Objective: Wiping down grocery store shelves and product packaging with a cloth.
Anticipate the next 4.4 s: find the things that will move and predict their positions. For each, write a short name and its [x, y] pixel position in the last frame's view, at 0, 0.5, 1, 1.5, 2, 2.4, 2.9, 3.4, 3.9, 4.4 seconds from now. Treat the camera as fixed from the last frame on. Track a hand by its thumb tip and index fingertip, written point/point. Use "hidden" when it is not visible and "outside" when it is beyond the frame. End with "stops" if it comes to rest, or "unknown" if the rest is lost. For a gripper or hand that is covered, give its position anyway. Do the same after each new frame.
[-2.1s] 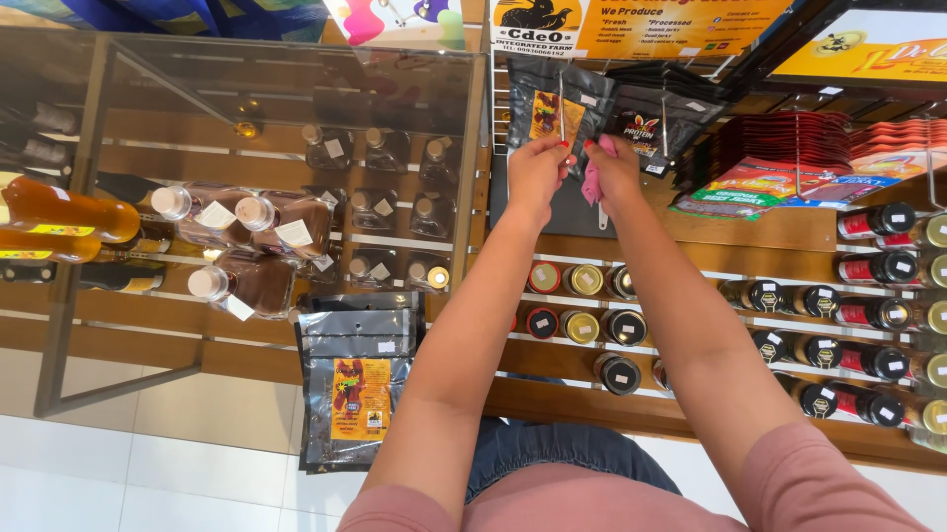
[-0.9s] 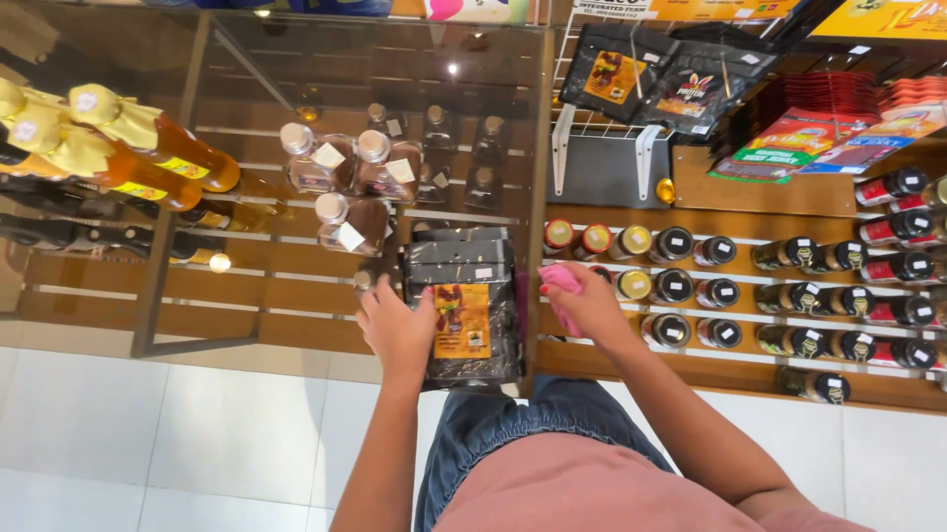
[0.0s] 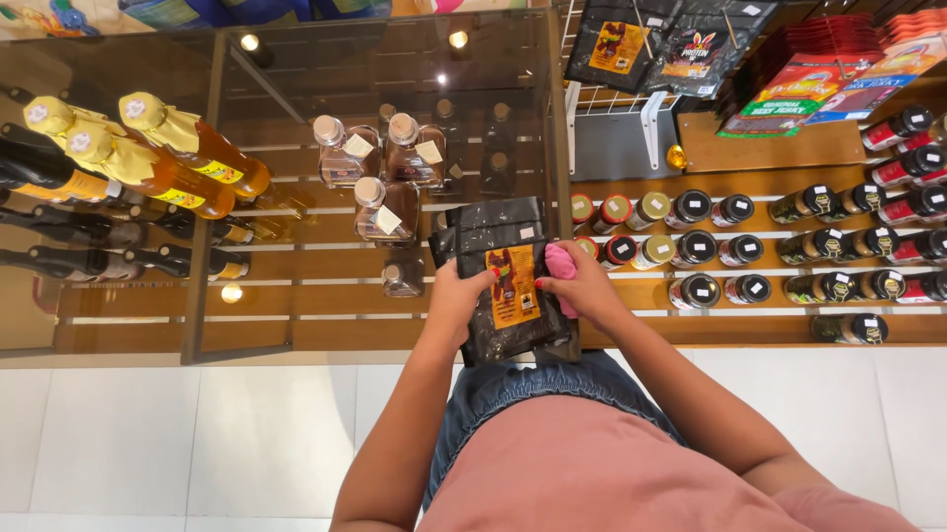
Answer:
pink cloth: [561, 272] [515, 255] [522, 202] [583, 196] [612, 215] [661, 234] [577, 253] [575, 225] [549, 178] [601, 133]
black pouch with orange label: [509, 281] [556, 243] [566, 235] [542, 231] [551, 234] [585, 216] [564, 174] [579, 188] [610, 212] [564, 197]
left hand: [493, 272]/[488, 259] [506, 232]/[526, 222] [504, 213]/[553, 209] [478, 203]/[535, 190] [478, 207]/[537, 195] [502, 193]/[534, 185] [546, 220]/[598, 202] [534, 217]/[588, 204] [548, 218]/[602, 216] [529, 201]/[589, 185]
right hand: [538, 285]/[548, 251] [530, 255]/[525, 215] [529, 229]/[525, 188] [583, 222]/[583, 177] [624, 222]/[612, 189] [635, 233]/[634, 182] [582, 259]/[578, 211] [570, 250]/[557, 209] [560, 208]/[549, 172] [598, 163]/[614, 115]

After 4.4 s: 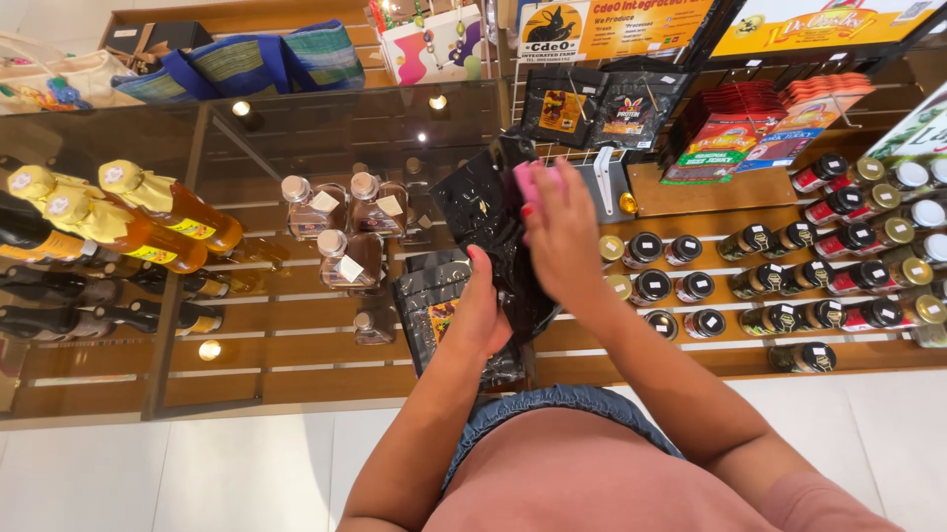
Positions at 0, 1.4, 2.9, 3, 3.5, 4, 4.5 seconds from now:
pink cloth: [530, 180] [654, 177] [579, 151] [579, 150] [594, 199] [501, 283] [507, 284]
black pouch with orange label: [500, 236] [607, 160] [545, 108] stops
left hand: [473, 242]/[529, 226] [574, 199]/[561, 166] [539, 198]/[529, 177] [538, 200]/[530, 178] [480, 230]/[477, 215] [417, 325]/[390, 318] [444, 324]/[436, 298]
right hand: [530, 206]/[539, 165] [631, 186]/[629, 166] [569, 131]/[570, 123] [570, 130]/[574, 123] [591, 188]/[589, 183] [490, 309]/[498, 276] [492, 304]/[500, 279]

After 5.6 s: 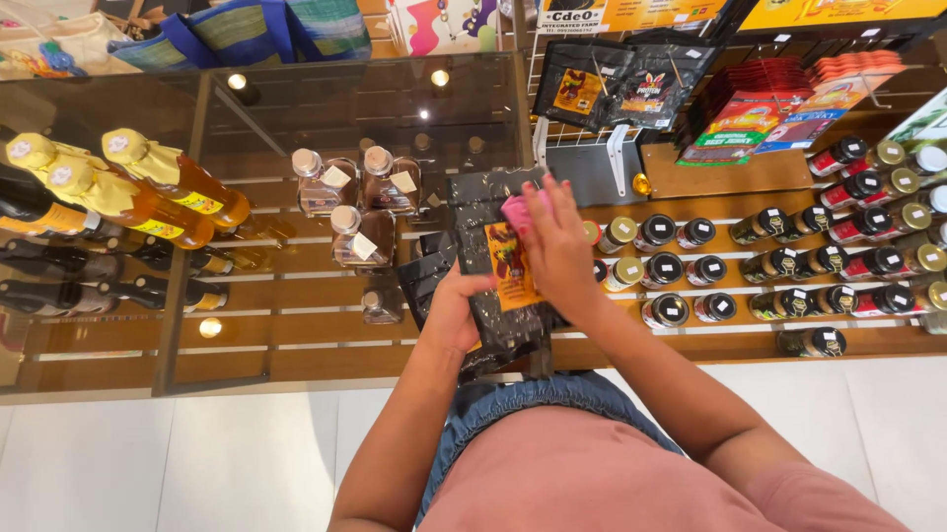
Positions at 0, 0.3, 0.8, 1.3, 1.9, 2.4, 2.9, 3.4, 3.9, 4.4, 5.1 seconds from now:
pink cloth: [518, 213] [465, 305] [597, 242] [555, 235] [513, 210] [526, 150] [577, 204] [679, 194] [664, 173] [629, 169] [594, 137]
black pouch with orange label: [506, 262] [498, 221] [522, 226] [521, 184] [528, 198] [520, 223] [557, 138] [636, 153] [629, 134] [604, 121] [563, 77]
left hand: [493, 293]/[496, 233] [449, 236]/[496, 228] [463, 222]/[495, 213] [526, 240]/[522, 191] [493, 227]/[534, 215] [501, 221]/[548, 211] [535, 194]/[557, 178] [591, 199]/[582, 161] [584, 186]/[569, 152] [573, 168]/[553, 140] [555, 186]/[536, 166]
right hand: [528, 225]/[528, 185] [482, 325]/[464, 297] [589, 220]/[572, 191] [543, 255]/[546, 205] [532, 234]/[520, 191] [543, 178]/[525, 135] [569, 226]/[567, 173] [660, 191]/[656, 166] [647, 172]/[642, 154] [616, 158]/[614, 152] [583, 114]/[584, 109]

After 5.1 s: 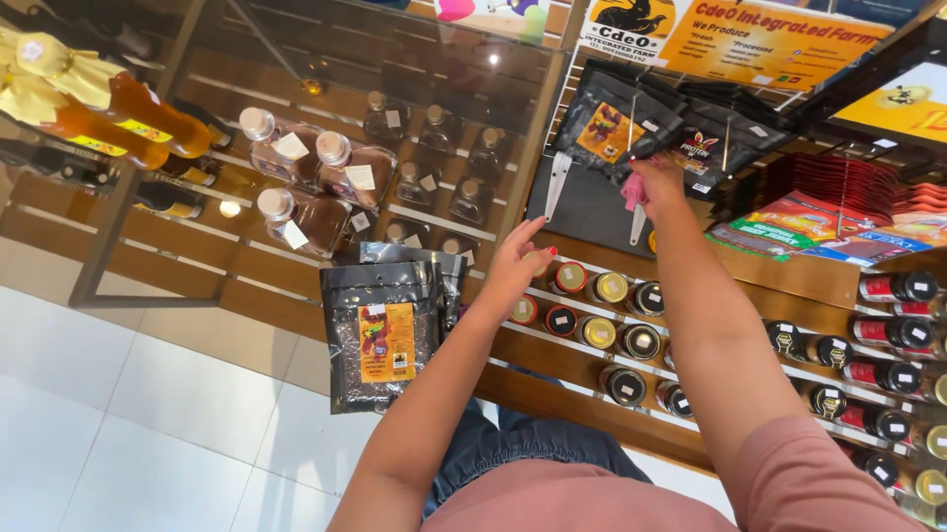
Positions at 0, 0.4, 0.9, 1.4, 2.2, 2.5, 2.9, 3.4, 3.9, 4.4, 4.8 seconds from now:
pink cloth: [635, 191] [639, 208] [576, 312] [464, 341] [398, 338] [474, 288] [440, 301] [442, 358] [584, 354] [494, 319] [475, 292]
black pouch with orange label: [610, 126] [631, 124] stops
black pouch with orange label: [383, 338] [383, 338] [383, 338] [402, 349] [450, 332] [444, 362] [435, 342] [444, 312] [500, 295] [481, 264] [529, 316]
left hand: [550, 252]/[542, 218] [541, 262]/[540, 228] [445, 300]/[448, 287] [373, 342]/[348, 318] [410, 309]/[437, 306] [405, 320]/[451, 319] [393, 308]/[444, 307] [384, 286]/[447, 286] [428, 270]/[460, 247] [456, 293]/[508, 285] [481, 310]/[522, 306]
right hand: [632, 161]/[636, 155] [636, 194]/[641, 184] [572, 309]/[575, 290] [445, 360]/[466, 330] [388, 380]/[389, 342] [485, 306]/[491, 272] [434, 340]/[421, 300] [442, 390]/[431, 358] [542, 357]/[560, 309] [498, 338]/[509, 294] [479, 324]/[481, 284]

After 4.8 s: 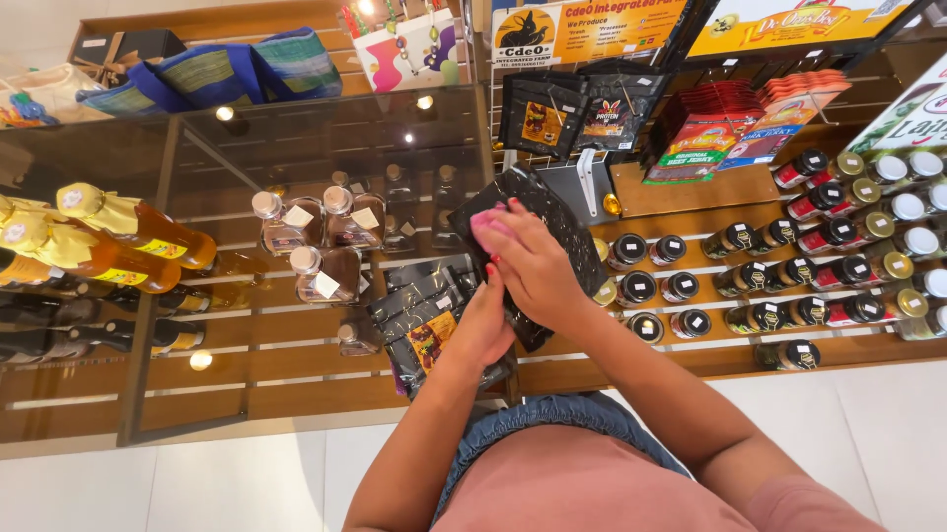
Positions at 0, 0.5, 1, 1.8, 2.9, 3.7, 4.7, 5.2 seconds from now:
pink cloth: [490, 226] [527, 199] [615, 192] [620, 174] [577, 141] [583, 173] [491, 304] [438, 291]
black pouch with orange label: [533, 251] [506, 169] [578, 168] [570, 167] [531, 127] [544, 113] stops
black pouch with orange label: [431, 335] [431, 335] [431, 335] [431, 335] [431, 335] [431, 335] [465, 331] [476, 304]
left hand: [493, 264]/[522, 255] [493, 206]/[535, 191] [567, 180]/[566, 161] [539, 195]/[522, 161] [520, 181]/[494, 156] [480, 236]/[468, 209] [439, 339]/[429, 321] [427, 295]/[464, 281]
right hand: [502, 251]/[493, 215] [526, 222]/[530, 179] [603, 191]/[604, 166] [607, 168]/[603, 151] [564, 129]/[564, 120] [583, 159]/[580, 151] [480, 305]/[477, 289] [456, 308]/[441, 278]

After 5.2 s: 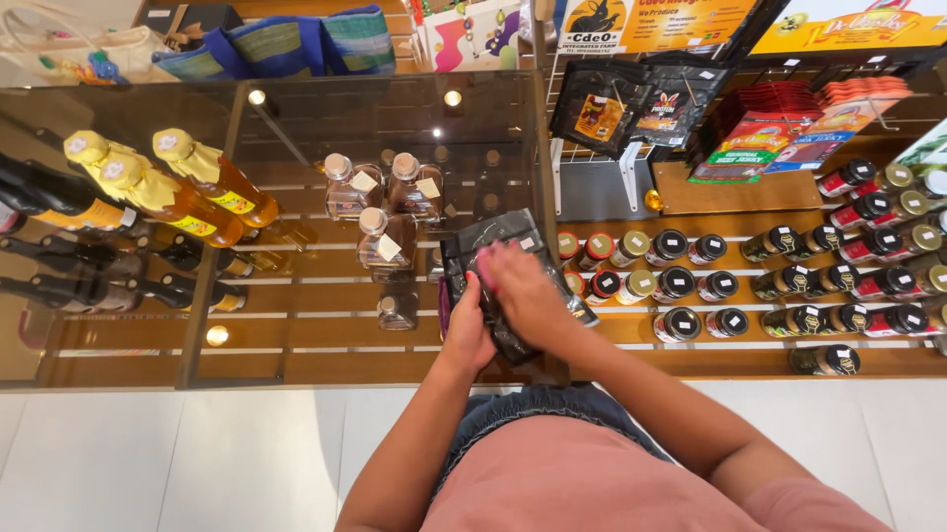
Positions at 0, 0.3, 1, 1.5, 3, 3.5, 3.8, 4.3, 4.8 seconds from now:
pink cloth: [487, 265] [510, 220] [561, 229] [621, 215] [541, 226] [680, 203] [693, 185] [675, 166] [662, 171]
black pouch with orange label: [518, 285] [522, 294] [507, 256] [557, 209] [533, 198] [622, 190] [634, 177] [625, 160] [613, 160]
left hand: [472, 271]/[509, 260] [485, 266]/[523, 259] [446, 238]/[494, 233] [483, 223]/[464, 197] [489, 226]/[546, 204] [597, 211]/[587, 174] [597, 203]/[592, 177] [593, 187]/[585, 162] [583, 189]/[575, 164]
right hand: [503, 283]/[491, 252] [517, 238]/[512, 208] [568, 229]/[560, 210] [586, 226]/[590, 187] [535, 263]/[541, 216] [651, 210]/[657, 183] [669, 191]/[672, 171] [655, 173]/[656, 158] [643, 173]/[643, 159]

